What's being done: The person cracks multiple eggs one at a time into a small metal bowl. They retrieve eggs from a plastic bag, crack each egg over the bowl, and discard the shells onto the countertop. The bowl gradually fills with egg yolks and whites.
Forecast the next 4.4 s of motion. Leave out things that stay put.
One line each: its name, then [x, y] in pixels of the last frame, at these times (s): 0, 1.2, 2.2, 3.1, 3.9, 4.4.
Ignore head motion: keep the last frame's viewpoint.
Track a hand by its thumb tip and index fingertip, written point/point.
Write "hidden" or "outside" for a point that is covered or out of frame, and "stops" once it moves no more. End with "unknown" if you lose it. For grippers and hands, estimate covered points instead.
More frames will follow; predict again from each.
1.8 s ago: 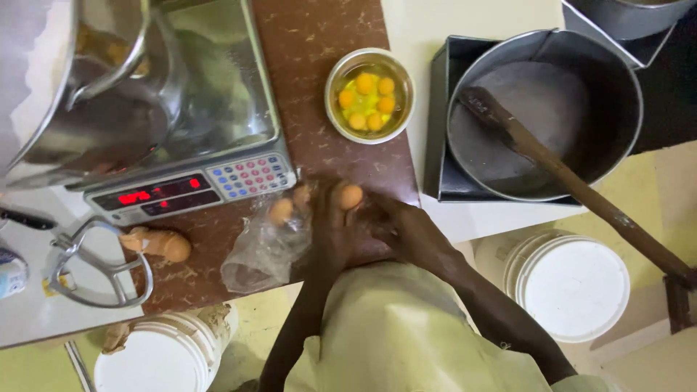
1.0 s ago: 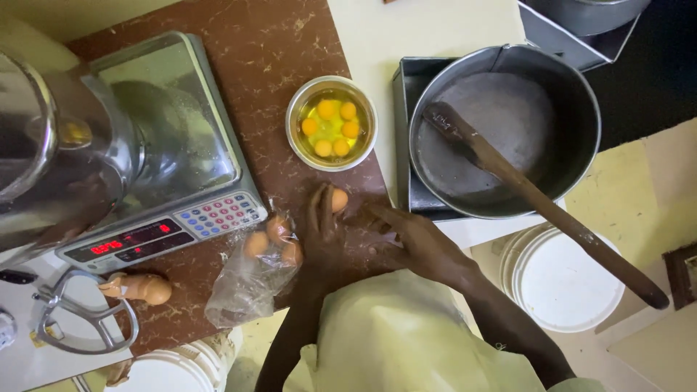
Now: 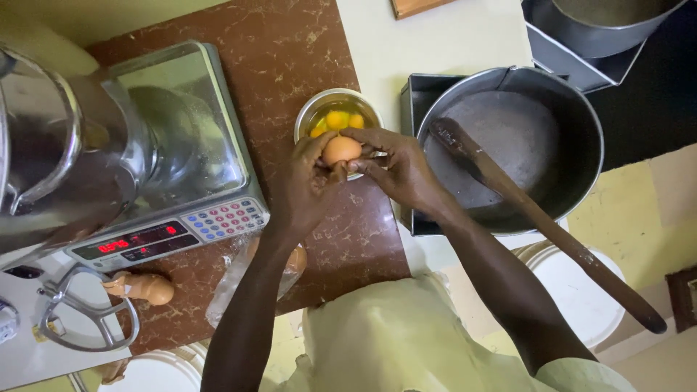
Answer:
brown egg: [342, 150] [305, 145] [172, 287] [201, 259] stops
brown egg: [261, 248] [261, 248] [261, 248] [261, 248] [235, 292] [217, 324]
clear plastic bag: [234, 285] [234, 285] [234, 285] [234, 285] [254, 258] [244, 298]
left hand: [344, 167]/[334, 134] [316, 156]/[297, 125] [192, 282]/[156, 279] [182, 311]/[181, 307] [268, 257]/[246, 248] [234, 332]/[216, 298]
right hand: [350, 161]/[343, 127] [370, 153]/[370, 114] [274, 286]/[257, 231] [306, 283]/[303, 239] [274, 251]/[272, 228] [280, 259]/[269, 238]

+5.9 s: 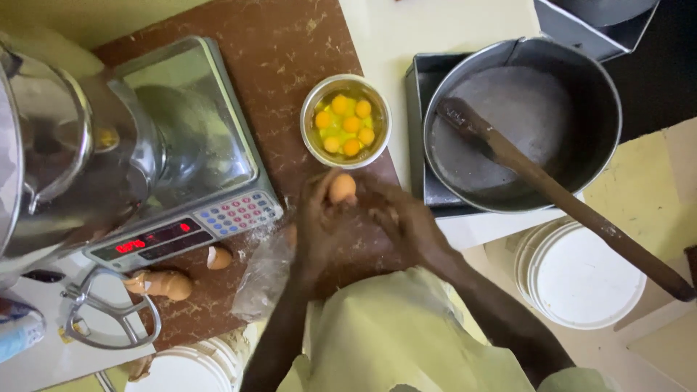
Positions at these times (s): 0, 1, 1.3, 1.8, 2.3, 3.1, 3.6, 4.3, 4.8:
brown egg: [342, 188] [340, 130] [345, 123] [343, 113] [344, 102] [397, 103] [403, 103] [401, 104] [405, 114]
left hand: [354, 199]/[335, 168] [341, 147]/[338, 111] [343, 139]/[340, 103] [349, 133]/[339, 93] [340, 129]/[338, 84] [325, 143]/[311, 109] [344, 150]/[335, 115] [328, 136]/[308, 100] [301, 151]/[273, 128]
right hand: [365, 214]/[364, 182] [342, 146]/[335, 112] [348, 135]/[343, 102] [344, 130]/[338, 98] [357, 115]/[343, 88] [388, 116]/[399, 83] [393, 115]/[407, 81] [394, 117]/[408, 82] [399, 128]/[413, 96]

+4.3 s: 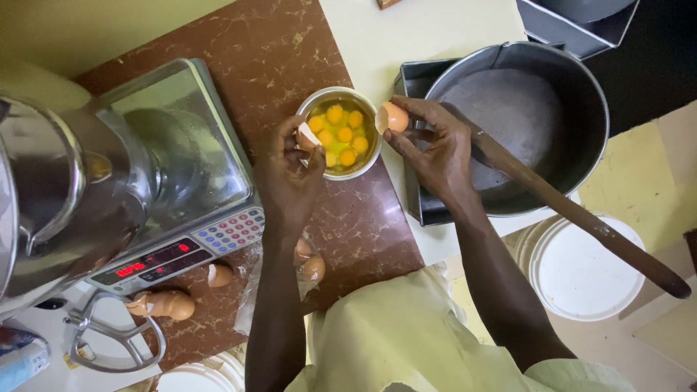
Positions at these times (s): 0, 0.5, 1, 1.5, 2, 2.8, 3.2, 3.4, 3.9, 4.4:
brown egg: [392, 118] [396, 127] [394, 131] [394, 129] [394, 132] [275, 260] [194, 280] [196, 289] stops
clear plastic bag: [248, 287] [248, 287] [248, 287] [248, 287] [248, 287] [248, 287] [248, 287] [248, 287] [282, 274] [278, 274]
left hand: [322, 154]/[300, 120] [296, 171]/[267, 150] [310, 176]/[288, 153] [331, 174]/[314, 151] [317, 171]/[296, 149] [282, 270]/[256, 247] [198, 275]/[177, 273] [202, 283]/[162, 284] [312, 277]/[313, 269] [313, 264]/[312, 278]
right hand: [386, 132]/[397, 97] [391, 143]/[403, 110] [391, 145]/[403, 113] [390, 144]/[402, 111] [390, 146]/[402, 112] [270, 285]/[261, 251] [292, 280]/[283, 236] [298, 281]/[292, 238] [290, 284]/[275, 257] [294, 263]/[282, 249]

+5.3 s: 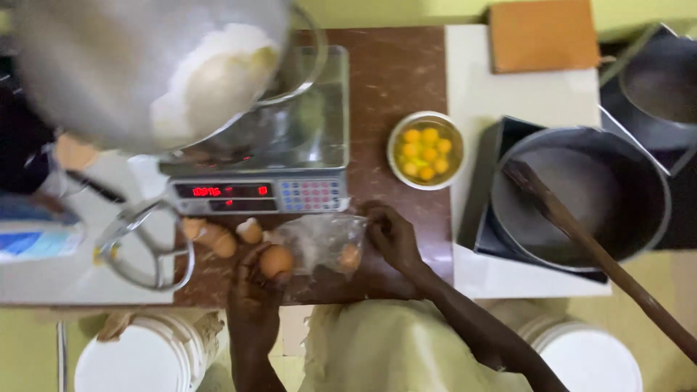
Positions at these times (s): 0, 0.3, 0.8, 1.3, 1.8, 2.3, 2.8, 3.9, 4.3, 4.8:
brown egg: [276, 261] [411, 222] [427, 208] [424, 209] [462, 153] [454, 140] [461, 132] stops
clear plastic bag: [323, 242] [378, 229] stops
left hand: [286, 273]/[267, 246] [401, 236]/[395, 208] [410, 223]/[410, 202] [407, 227]/[405, 200] [430, 177]/[419, 147] [426, 170]/[432, 137] [428, 163]/[439, 128] [423, 164]/[437, 132] [424, 164]/[433, 131] [424, 159]/[438, 125]
right hand: [374, 225]/[369, 220] [400, 243]/[405, 213] [429, 261]/[422, 236] [436, 249]/[435, 231] [442, 171]/[446, 142] [435, 162]/[436, 132] [441, 152]/[444, 121] [443, 158]/[440, 126] [441, 158]/[438, 126] [436, 154]/[440, 121]

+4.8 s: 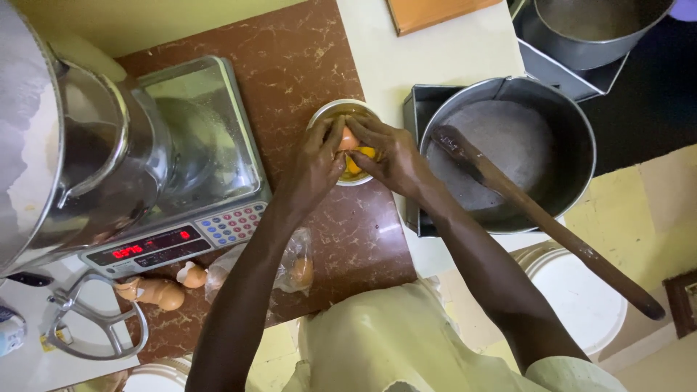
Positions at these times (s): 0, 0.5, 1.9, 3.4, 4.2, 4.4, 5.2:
brown egg: [347, 138] [349, 137] [351, 136] [350, 143] [258, 259] [218, 301] [205, 356]
left hand: [344, 156]/[346, 116] [341, 154]/[348, 114] [335, 153]/[349, 121] [342, 161]/[346, 123] [260, 268]/[247, 242] [225, 313]/[208, 289] [169, 365]/[190, 342]
right hand: [347, 153]/[340, 117] [352, 150]/[343, 115] [367, 145]/[346, 117] [359, 157]/[347, 127] [307, 271]/[295, 229] [279, 302]/[261, 268] [222, 353]/[206, 331]

